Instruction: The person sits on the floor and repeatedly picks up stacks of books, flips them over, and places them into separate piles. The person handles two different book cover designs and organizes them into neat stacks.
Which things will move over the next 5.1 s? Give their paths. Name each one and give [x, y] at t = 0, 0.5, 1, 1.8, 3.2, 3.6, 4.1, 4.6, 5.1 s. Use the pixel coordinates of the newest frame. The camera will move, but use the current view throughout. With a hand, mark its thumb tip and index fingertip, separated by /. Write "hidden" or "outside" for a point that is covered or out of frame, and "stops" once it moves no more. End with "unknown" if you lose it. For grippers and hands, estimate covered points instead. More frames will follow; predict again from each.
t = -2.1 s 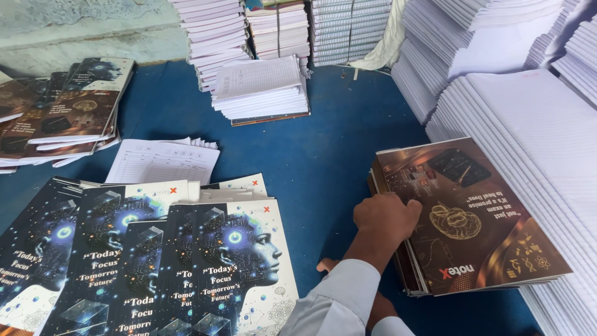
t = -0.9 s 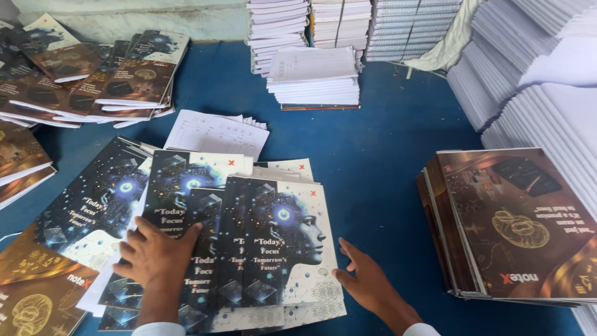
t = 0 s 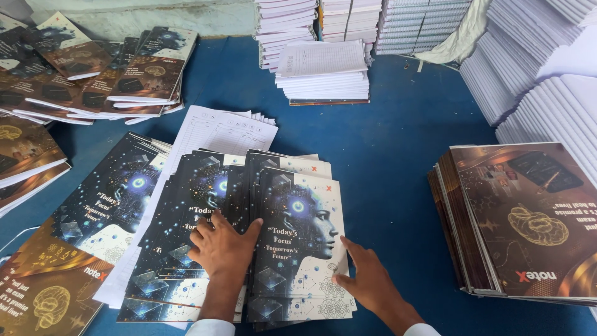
bunch of blue face-cover notebooks: [298, 243] [298, 243] [308, 232] [354, 214] [356, 222] [339, 231] [425, 191] [559, 203] [548, 218]
left hand: [261, 224]/[213, 213] [268, 218]/[235, 220] [286, 225]/[274, 208] [309, 236]/[294, 191] [310, 263]/[310, 247] [304, 248]/[307, 243] [382, 205]/[382, 200] [529, 198]/[519, 198] [529, 215]/[507, 216]
right hand: [331, 279]/[343, 241] [331, 280]/[342, 243] [344, 258]/[352, 229] [399, 211]/[393, 193] [388, 237]/[382, 234] [388, 234]/[379, 228] [361, 259]/[361, 251] [365, 269]/[367, 260] [367, 277]/[370, 263]

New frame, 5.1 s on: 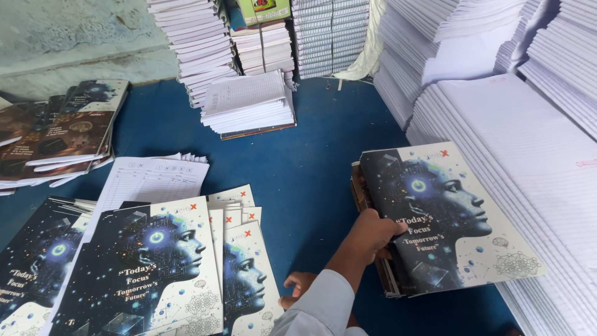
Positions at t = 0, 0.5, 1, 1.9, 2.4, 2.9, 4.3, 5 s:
bunch of blue face-cover notebooks: [145, 273] [145, 273] [145, 273] [155, 273] [179, 263] [199, 255] [251, 203] [268, 230]
left hand: [405, 222]/[394, 224] [366, 213]/[347, 232] [186, 262]/[181, 270] [139, 287]/[71, 292] [158, 278]/[108, 286] [167, 283]/[125, 283] [185, 269]/[178, 247] [210, 274]/[189, 235]
right hand: [285, 304]/[295, 289] [284, 287]/[293, 280] [269, 298]/[281, 276] [234, 268]/[247, 264] [223, 272]/[241, 272] [229, 289]/[247, 270] [269, 237]/[275, 217] [289, 232]/[287, 207]

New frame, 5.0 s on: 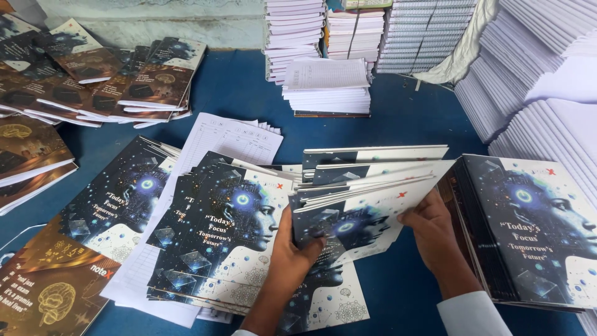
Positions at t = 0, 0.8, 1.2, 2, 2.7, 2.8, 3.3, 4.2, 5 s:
bunch of blue face-cover notebooks: [364, 210] [368, 216] [377, 220] [371, 225] [364, 227] [363, 223] [364, 214] stops
left hand: [324, 239]/[304, 198] [330, 238]/[322, 213] [349, 238]/[306, 185] [322, 179]/[328, 192] [286, 211]/[313, 191] [328, 236]/[305, 198] [322, 234]/[309, 216] [339, 244]/[316, 207] [334, 237]/[329, 227]
right hand: [400, 215]/[400, 191] [403, 226]/[396, 214] [410, 221]/[406, 209] [406, 220]/[401, 212] [399, 221]/[394, 208] [398, 219]/[394, 206] [398, 219]/[397, 203] [400, 235]/[392, 218] [397, 231]/[391, 214]

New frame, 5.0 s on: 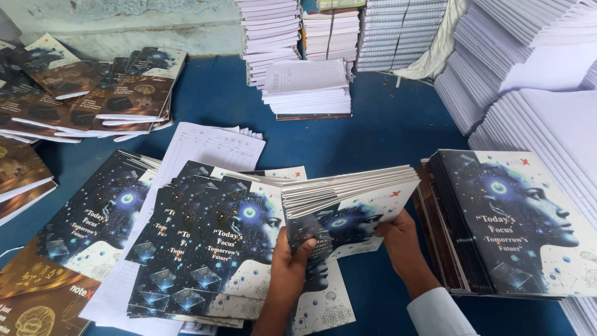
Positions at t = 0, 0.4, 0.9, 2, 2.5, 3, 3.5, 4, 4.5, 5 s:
bunch of blue face-cover notebooks: [347, 215] [325, 215] [310, 218] [414, 203] [524, 207] [512, 219] [519, 218] stops
bunch of blue face-cover notebooks: [215, 243] [215, 243] [215, 243] [215, 243] [215, 243] [215, 243] [215, 243] [215, 243] [240, 245] [252, 252]
left hand: [313, 240]/[309, 230] [297, 229]/[295, 222] [280, 225]/[279, 225] [384, 198]/[372, 187] [506, 192]/[495, 183] [497, 205]/[481, 202] [505, 200]/[460, 211] [294, 223]/[280, 222] [198, 235]/[137, 230] [219, 251]/[158, 246]
right hand: [378, 230]/[371, 213] [374, 228]/[364, 209] [360, 237]/[354, 231] [385, 237]/[359, 238] [357, 250]/[351, 247] [354, 254]/[351, 247] [351, 254]/[350, 248] [343, 251]/[346, 246] [332, 254]/[342, 246] [325, 253]/[340, 246]

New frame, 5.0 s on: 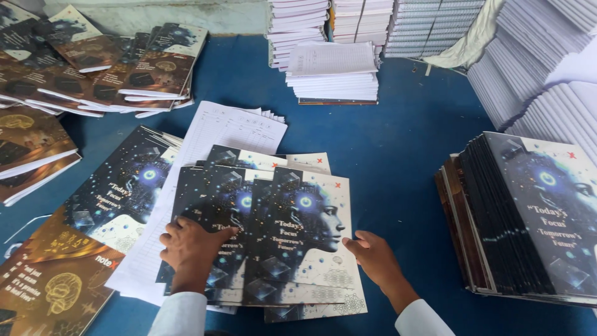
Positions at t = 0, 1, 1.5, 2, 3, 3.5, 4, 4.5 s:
bunch of blue face-cover notebooks: [275, 235] [300, 236] [307, 234] [322, 212] [361, 204] [357, 210] [363, 203] [369, 211]
left hand: [237, 233]/[177, 224] [284, 231]/[243, 226] [287, 234]/[270, 223] [296, 230]/[286, 206] [326, 238]/[290, 175] [336, 215]/[312, 194] [334, 212]/[312, 190] [346, 220]/[314, 186]
right hand: [344, 242]/[358, 235] [338, 260]/[352, 239] [343, 251]/[350, 237] [362, 225]/[361, 220] [415, 209]/[406, 185] [404, 210]/[399, 198] [399, 214]/[395, 197] [450, 169]/[422, 169]

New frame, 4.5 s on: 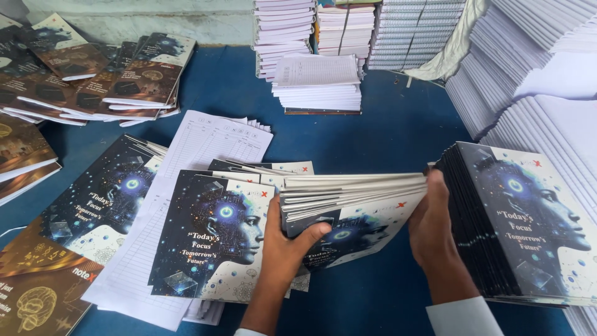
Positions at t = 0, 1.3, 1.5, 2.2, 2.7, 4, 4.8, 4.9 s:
bunch of blue face-cover notebooks: [353, 217] [347, 218] [344, 217] [342, 218] [335, 231] [548, 173] [551, 214] [551, 212]
left hand: [329, 226]/[300, 193] [332, 231]/[305, 201] [332, 233]/[298, 195] [316, 226]/[302, 205] [327, 229]/[306, 211] [292, 214]/[315, 218] [297, 218]/[313, 223] [297, 219]/[313, 222]
right hand: [426, 177]/[402, 177] [410, 174]/[399, 160] [375, 175]/[407, 151] [286, 233]/[305, 180] [336, 230]/[331, 213] outside/[589, 200] [587, 244]/[574, 248] [587, 242]/[573, 246]

